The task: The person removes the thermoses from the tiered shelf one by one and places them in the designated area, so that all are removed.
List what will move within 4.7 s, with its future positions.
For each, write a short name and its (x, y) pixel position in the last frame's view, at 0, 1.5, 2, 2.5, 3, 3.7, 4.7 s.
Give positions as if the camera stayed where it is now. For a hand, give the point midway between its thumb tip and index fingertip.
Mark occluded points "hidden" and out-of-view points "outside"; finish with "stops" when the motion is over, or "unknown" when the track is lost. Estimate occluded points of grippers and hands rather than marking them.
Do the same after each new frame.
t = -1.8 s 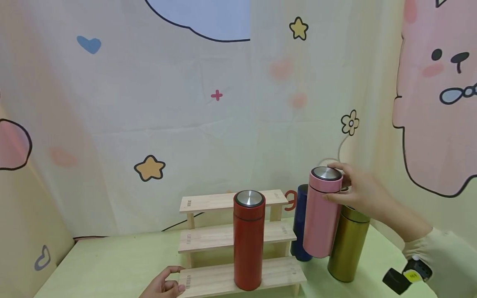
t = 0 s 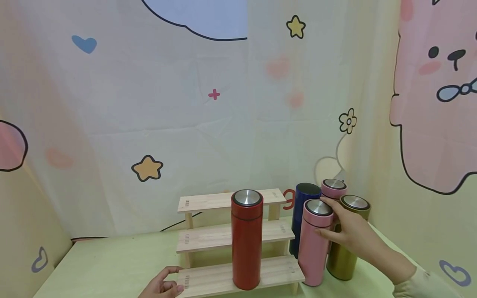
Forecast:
red thermos: (247, 240) (247, 240) (247, 240) (247, 240) (247, 240) (246, 240) (278, 237)
right hand: (315, 211) (314, 194) (288, 194) (268, 197) (255, 201) (250, 205) (281, 196)

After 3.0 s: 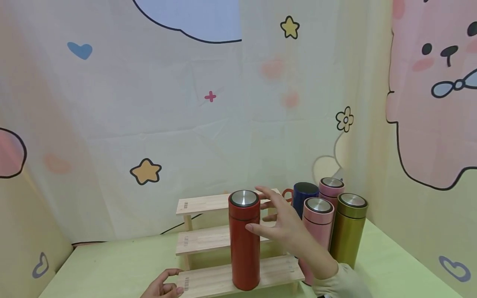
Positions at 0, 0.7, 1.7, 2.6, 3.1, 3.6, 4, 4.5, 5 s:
red thermos: (244, 241) (245, 241) (276, 236) (328, 248) (346, 254) (350, 258) stops
right hand: (252, 202) (248, 206) (277, 196) (326, 208) (346, 214) (350, 222) (351, 223) (352, 224) (355, 226)

